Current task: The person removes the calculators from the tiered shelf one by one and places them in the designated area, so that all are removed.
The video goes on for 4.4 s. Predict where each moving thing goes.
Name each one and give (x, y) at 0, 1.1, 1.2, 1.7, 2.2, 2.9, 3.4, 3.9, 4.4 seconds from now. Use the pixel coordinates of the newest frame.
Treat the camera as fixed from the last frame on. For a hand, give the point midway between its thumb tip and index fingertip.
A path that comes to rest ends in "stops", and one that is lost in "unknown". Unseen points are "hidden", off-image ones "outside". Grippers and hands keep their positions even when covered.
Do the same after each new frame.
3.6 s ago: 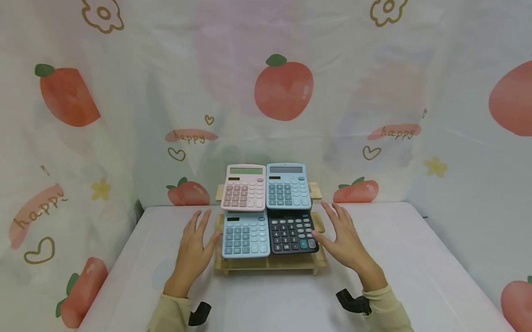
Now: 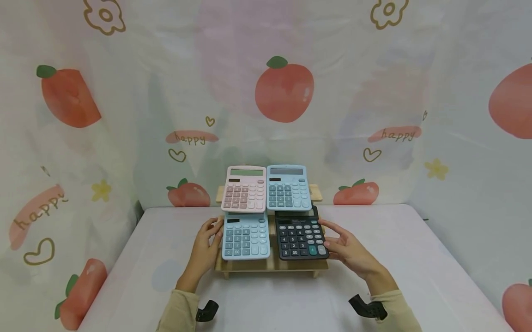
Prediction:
black calculator: (300, 234) (326, 231) (329, 230) (341, 227) (352, 220) (349, 227) (347, 229) stops
right hand: (329, 231) (353, 225) (356, 225) (369, 220) (382, 218) (379, 227) (376, 230) stops

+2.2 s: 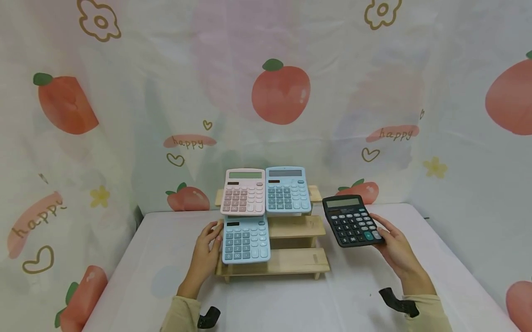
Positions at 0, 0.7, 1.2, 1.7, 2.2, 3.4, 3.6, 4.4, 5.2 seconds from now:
black calculator: (352, 220) (349, 227) (347, 230) (346, 231) stops
right hand: (382, 218) (379, 227) (377, 230) (376, 233) (375, 231) (376, 229) (374, 227) (355, 220) (329, 227)

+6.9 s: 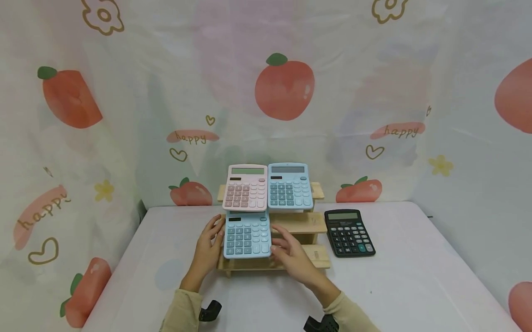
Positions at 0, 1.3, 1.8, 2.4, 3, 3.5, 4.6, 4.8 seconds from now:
light blue calculator: (247, 234) (255, 236) (259, 241) (270, 245) (288, 246) (304, 247) (337, 234) (344, 230)
right hand: (280, 234) (285, 237) (290, 242) (301, 246) (320, 247) (337, 247) (370, 230) (375, 225)

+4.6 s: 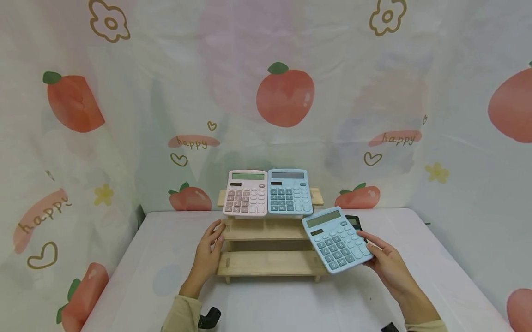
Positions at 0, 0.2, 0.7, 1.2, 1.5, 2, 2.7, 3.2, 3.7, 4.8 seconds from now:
light blue calculator: (337, 240) (344, 235) (352, 228) (372, 223) (380, 224) (389, 229) (392, 240) (393, 239) (390, 239) (387, 237)
right hand: (369, 235) (374, 230) (386, 225) (404, 224) (413, 225) (421, 231) (425, 241) (429, 246) (426, 243) (421, 240)

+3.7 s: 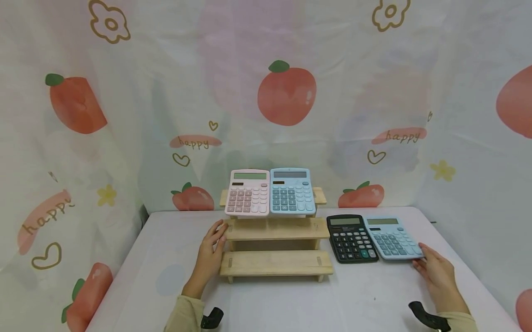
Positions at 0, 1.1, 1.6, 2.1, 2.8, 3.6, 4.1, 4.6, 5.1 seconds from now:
right hand: (431, 243) (427, 239) (428, 238) (426, 236) (417, 227) (387, 228) (376, 227) (357, 224) (332, 210)

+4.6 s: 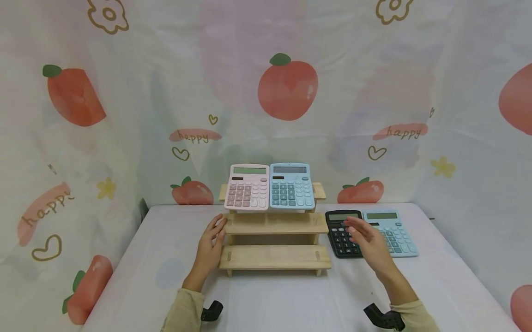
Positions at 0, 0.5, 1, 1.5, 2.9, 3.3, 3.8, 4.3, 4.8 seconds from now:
light blue calculator: (292, 186) (292, 186) (292, 186) (291, 186) (292, 186) (292, 186) (294, 188) (302, 191) (310, 198)
right hand: (356, 220) (331, 206) (326, 199) (323, 197) (321, 195) (321, 196) (325, 197) (335, 201) (344, 209)

